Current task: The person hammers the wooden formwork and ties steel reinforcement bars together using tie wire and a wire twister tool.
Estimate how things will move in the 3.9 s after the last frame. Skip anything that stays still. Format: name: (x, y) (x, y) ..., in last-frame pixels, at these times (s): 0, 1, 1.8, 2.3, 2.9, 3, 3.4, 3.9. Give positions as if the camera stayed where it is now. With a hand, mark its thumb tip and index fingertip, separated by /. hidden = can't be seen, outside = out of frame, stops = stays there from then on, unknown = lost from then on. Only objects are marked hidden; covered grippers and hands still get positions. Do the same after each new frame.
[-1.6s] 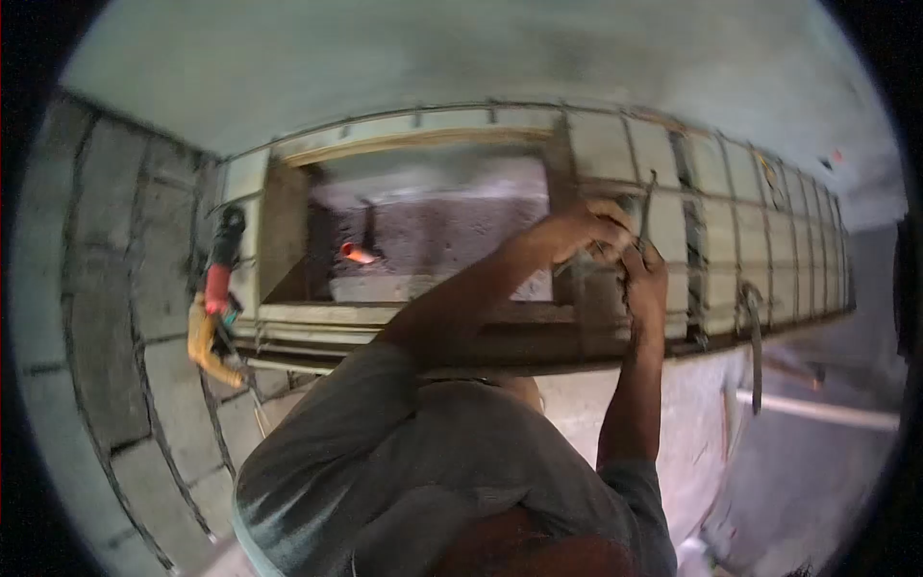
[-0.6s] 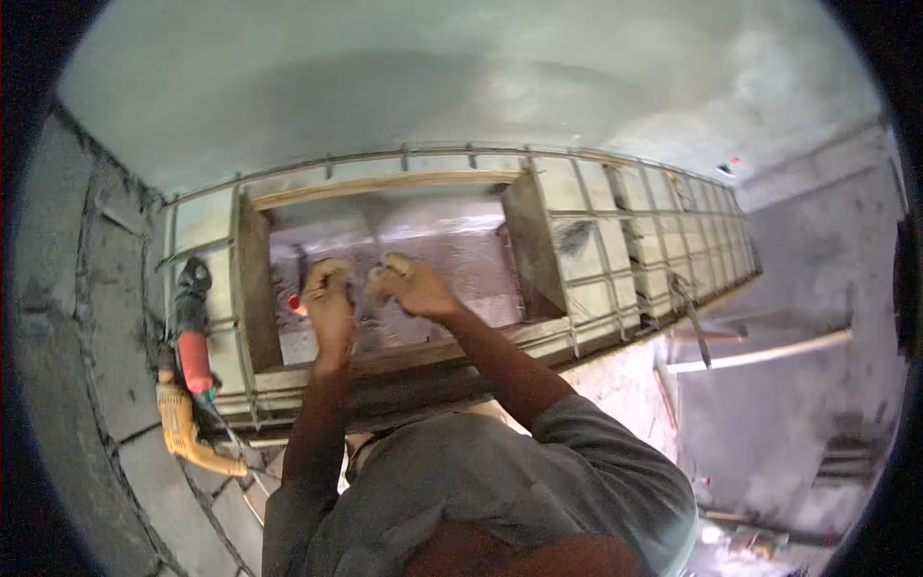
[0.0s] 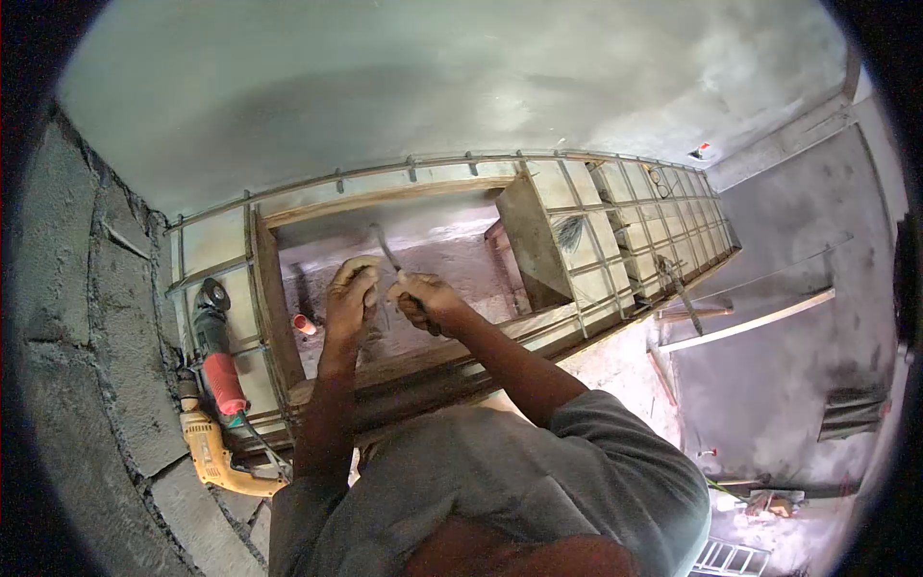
hooked metal wire twister: (394, 264) (404, 269) (384, 231) (300, 232) (351, 266) (354, 269) (333, 244) (282, 218)
short piece of tie wire: (382, 300) (384, 285) (340, 281) (297, 264) (222, 201) (226, 195) (241, 202) (244, 197)
left hand: (370, 271)/(374, 262) (379, 268)/(384, 275) (337, 266)/(331, 261) (288, 251)/(296, 244) (225, 202)/(222, 206) (225, 195)/(222, 196) (234, 207)/(233, 208) (240, 194)/(234, 193)
right hand: (399, 276)/(398, 295) (395, 288)/(397, 300) (368, 247)/(368, 254) (296, 241)/(300, 251) (361, 271)/(352, 267) (368, 273)/(360, 270) (344, 252)/(340, 248) (278, 222)/(280, 226)

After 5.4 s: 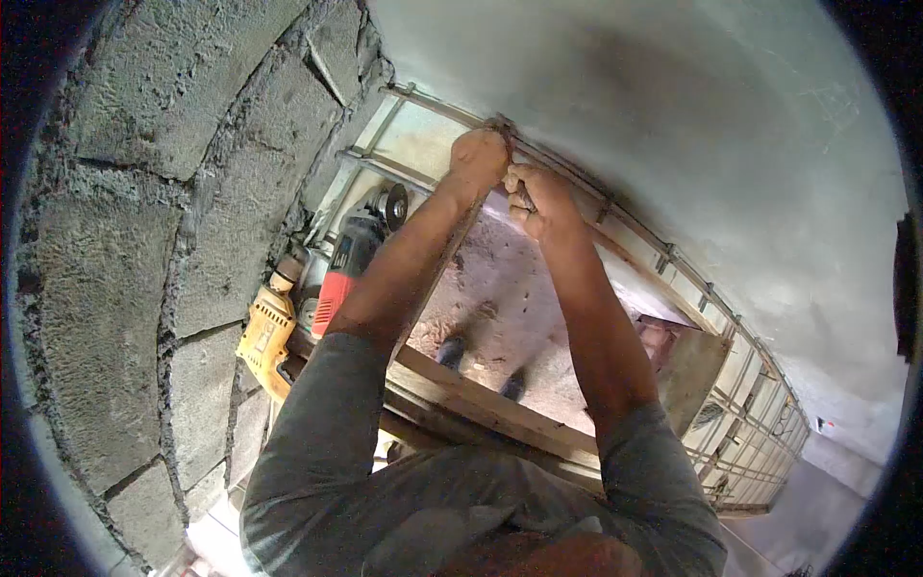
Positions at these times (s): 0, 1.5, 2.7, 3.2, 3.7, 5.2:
hooked metal wire twister: (521, 188) (522, 178) (473, 132) (547, 186) (527, 148) (490, 186)
left hand: (503, 134)/(495, 134) (512, 126)/(508, 134) (489, 120)/(493, 133) (498, 123)/(494, 135) (483, 131)/(487, 133) (428, 208)/(434, 212)
right hand: (513, 163)/(517, 174) (526, 195)/(540, 201) (476, 134)/(487, 132) (557, 184)/(559, 179) (542, 167)/(547, 153) (485, 184)/(485, 196)

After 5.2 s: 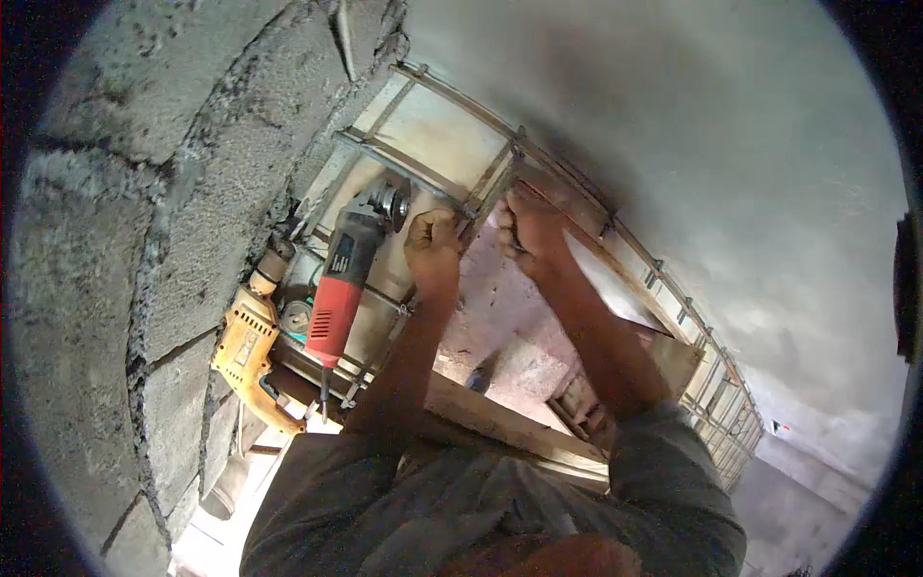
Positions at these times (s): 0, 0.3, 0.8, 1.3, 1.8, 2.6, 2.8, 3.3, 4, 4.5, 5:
hooked metal wire twister: (513, 195) (497, 166) (544, 165) (535, 128) (556, 206) (550, 316) (581, 352) (624, 397) (607, 419) (588, 366) (560, 335)
short piece of tie wire: (437, 221) (438, 229) (436, 229) (433, 233) (436, 232) (523, 325) (568, 356) (601, 400) (588, 431) (532, 315) (409, 61)
left hand: (444, 210)/(449, 215) (452, 213)/(454, 215) (448, 214)/(451, 219) (444, 216)/(447, 219) (450, 216)/(452, 218) (518, 284)/(524, 299) (574, 333)/(578, 346) (615, 386)/(615, 377) (597, 425)/(601, 418) (526, 288)/(532, 292) (408, 63)/(405, 68)
right hand: (508, 191)/(507, 205) (504, 141)/(496, 155) (534, 173)/(538, 165) (559, 118)/(563, 115) (562, 215)/(567, 209) (553, 332)/(544, 318) (572, 365)/(562, 368) (609, 415)/(600, 410) (589, 434)/(585, 430) (574, 377)/(560, 370) (559, 364)/(551, 354)

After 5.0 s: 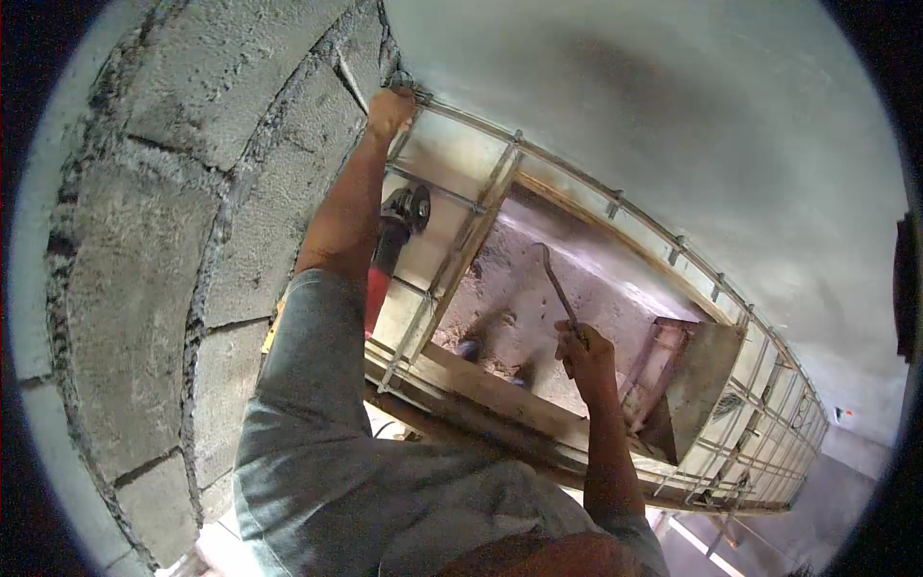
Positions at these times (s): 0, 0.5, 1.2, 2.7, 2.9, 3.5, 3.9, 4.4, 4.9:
hooked metal wire twister: (565, 303) (522, 280) (504, 199) (445, 117) (440, 115) (437, 117) (439, 130) (418, 128) (423, 134)
short piece of tie wire: (411, 92) (422, 99) (424, 93) (411, 101) (417, 99) (423, 101) stops
left hand: (410, 94)/(410, 99) (415, 95)/(418, 92) (423, 87)/(414, 90) (399, 91)/(414, 105) (414, 88)/(431, 103) (418, 89)/(429, 95) (428, 102)/(432, 101) (411, 103)/(423, 106) (415, 102)/(422, 104)
right hand: (566, 330)/(562, 324) (531, 310)/(525, 306) (522, 223)/(524, 225) (462, 128)/(466, 131) (460, 130)/(462, 133) (451, 130)/(455, 132) (453, 137)/(456, 138) (411, 137)/(409, 138) (425, 141)/(420, 143)

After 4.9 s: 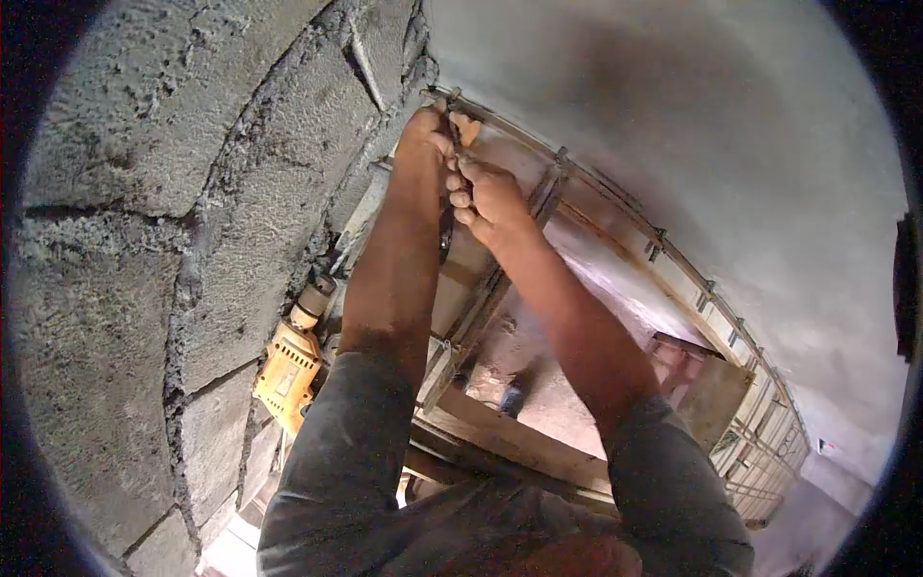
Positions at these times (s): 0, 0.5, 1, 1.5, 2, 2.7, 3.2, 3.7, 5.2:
hooked metal wire twister: (457, 149) (474, 130) (508, 146) (456, 108) (442, 109) (467, 102) (483, 99) (477, 101) (460, 139)
left hand: (439, 97)/(449, 101) (447, 88)/(455, 96) (438, 93)/(449, 100) (463, 117)/(457, 117) (454, 116)/(443, 109) (451, 111)/(437, 110) (441, 106)/(438, 106) (439, 98)/(437, 95) (433, 112)/(438, 91)
right hand: (459, 158)/(452, 160) (473, 129)/(475, 122) (510, 150)/(518, 146) (481, 127)/(477, 112) (469, 111)/(475, 106) (415, 96)/(419, 91) (506, 92)/(515, 80) (501, 100)/(509, 99) (462, 162)/(465, 167)

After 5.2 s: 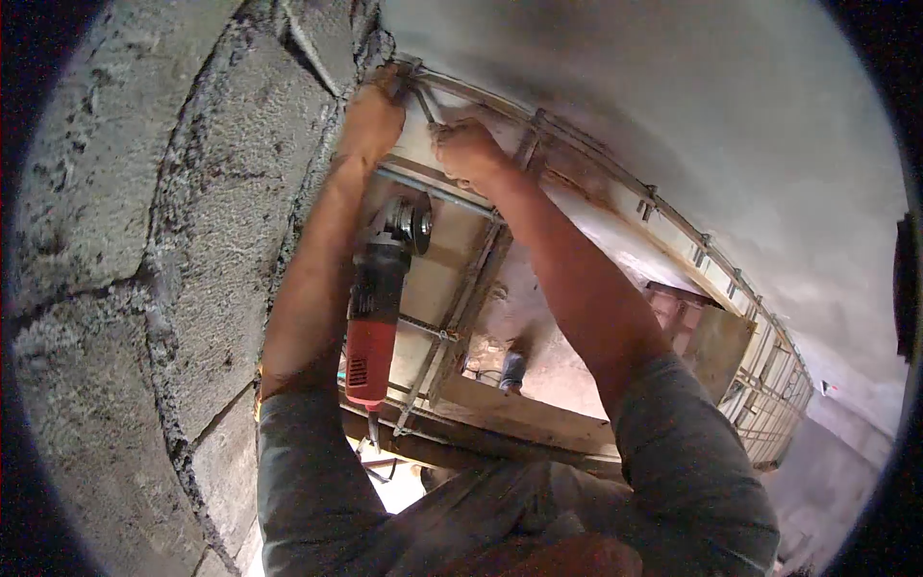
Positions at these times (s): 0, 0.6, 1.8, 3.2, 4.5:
hooked metal wire twister: (427, 113) (570, 235) (708, 464) (713, 468) (644, 539)
left hand: (393, 88)/(397, 64) (414, 98)/(404, 97) (625, 464)/(616, 450) (697, 444)/(697, 434) (730, 407)/(739, 388)
right hand: (432, 137)/(436, 142) (588, 258)/(593, 264) (700, 471)/(704, 465) (703, 472)/(706, 469) (640, 539)/(633, 542)

